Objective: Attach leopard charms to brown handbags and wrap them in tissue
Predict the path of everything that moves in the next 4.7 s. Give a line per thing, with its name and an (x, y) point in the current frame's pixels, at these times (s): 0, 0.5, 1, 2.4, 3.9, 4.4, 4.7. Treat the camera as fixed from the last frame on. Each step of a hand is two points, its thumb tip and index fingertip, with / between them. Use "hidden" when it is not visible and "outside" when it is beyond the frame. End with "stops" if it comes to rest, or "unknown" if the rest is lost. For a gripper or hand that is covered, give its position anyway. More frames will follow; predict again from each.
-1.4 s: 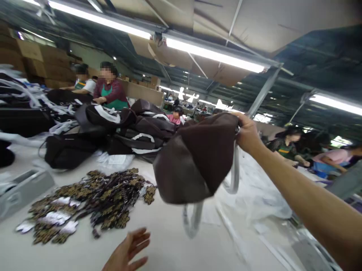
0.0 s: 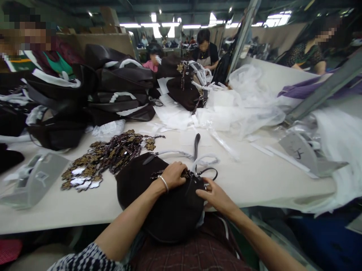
dark brown handbag: (161, 199) (161, 191) (158, 194) (158, 176) (148, 187) (156, 193) (158, 196)
leopard charm with braided cord: (184, 175) (179, 170) (178, 180) (177, 178) (177, 168) (171, 163) (172, 173)
white tissue sheet: hidden hidden hidden hidden (179, 197) (155, 213) (164, 213)
left hand: (183, 178)/(187, 172) (183, 175)/(182, 172) (180, 171)/(183, 173) (184, 176)/(182, 183) (176, 162)/(176, 167) (183, 160)/(179, 159) (179, 172)/(176, 161)
right hand: (198, 191)/(200, 180) (199, 169)/(200, 158) (191, 175)/(189, 174) (201, 171)/(200, 173) (219, 196)/(205, 191) (172, 184)/(176, 181) (178, 176)/(175, 173)

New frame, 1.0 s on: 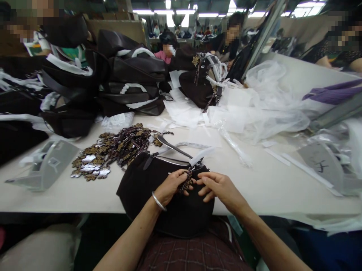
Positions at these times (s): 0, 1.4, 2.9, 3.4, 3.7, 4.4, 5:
dark brown handbag: (167, 196) (167, 177) (157, 188) (165, 195) (166, 198) (163, 196) (163, 196)
leopard charm with braided cord: (186, 182) (186, 180) (186, 169) (181, 163) (181, 174) (185, 186) (176, 199)
white tissue sheet: hidden hidden (196, 209) (162, 214) (171, 215) (163, 205) (167, 216)
left hand: (190, 173)/(192, 175) (194, 179)/(190, 185) (186, 163)/(185, 168) (194, 162)/(189, 160) (188, 174)/(186, 161) (185, 195)/(181, 174) (177, 180)/(175, 181)
right hand: (201, 179)/(198, 177) (212, 175)/(210, 176) (248, 218)/(226, 205) (181, 186)/(184, 182) (187, 177)/(184, 174) (184, 175)/(183, 176) (181, 178)/(181, 177)

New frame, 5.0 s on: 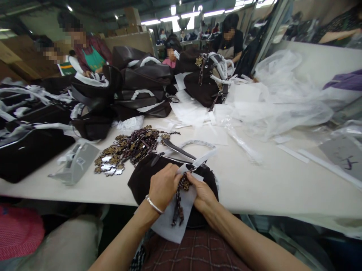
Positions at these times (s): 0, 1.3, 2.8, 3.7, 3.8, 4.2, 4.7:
leopard charm with braided cord: (181, 193) (175, 199) hidden hidden hidden hidden hidden
white tissue sheet: (173, 207) (173, 201) (174, 191) (168, 176) (170, 176) (170, 179) (170, 179)
left hand: (181, 175)/(180, 176) (185, 179)/(183, 178) (181, 182)/(185, 174) (179, 185)/(174, 174) (179, 182)/(176, 174) (178, 176)/(175, 179) (174, 175)/(172, 173)
right hand: (186, 173)/(187, 173) (188, 178)/(187, 178) (187, 180)/(180, 173) (180, 174)/(178, 169) (181, 174)/(179, 169) (183, 169)/(179, 170) (181, 180)/(178, 172)

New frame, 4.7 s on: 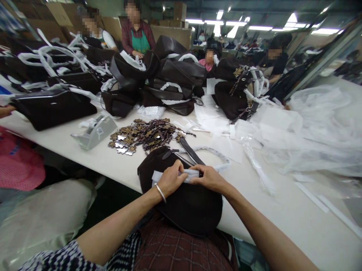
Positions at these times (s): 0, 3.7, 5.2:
right hand: (191, 182)/(189, 172) (172, 152)/(176, 159) (202, 177)/(199, 169)

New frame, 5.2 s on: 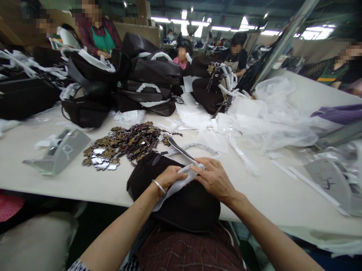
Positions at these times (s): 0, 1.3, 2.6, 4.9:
white tissue sheet: (178, 184) (162, 192) (165, 182) hidden
left hand: (189, 176)/(187, 177) (171, 183)/(170, 184) (163, 182)/(158, 185) unknown
right hand: (196, 177)/(192, 169) (178, 194)/(176, 192) (174, 180)/(172, 177) (34, 154)/(37, 156)

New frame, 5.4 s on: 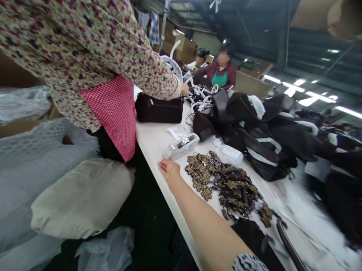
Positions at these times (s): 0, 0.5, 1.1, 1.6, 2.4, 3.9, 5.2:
dark brown handbag: (257, 245) (257, 245) (257, 245) (257, 245) (257, 245) outside outside
strip of clear tape: (163, 159) outside outside hidden hidden hidden hidden
right hand: (161, 158)/(164, 160) outside outside outside outside unknown

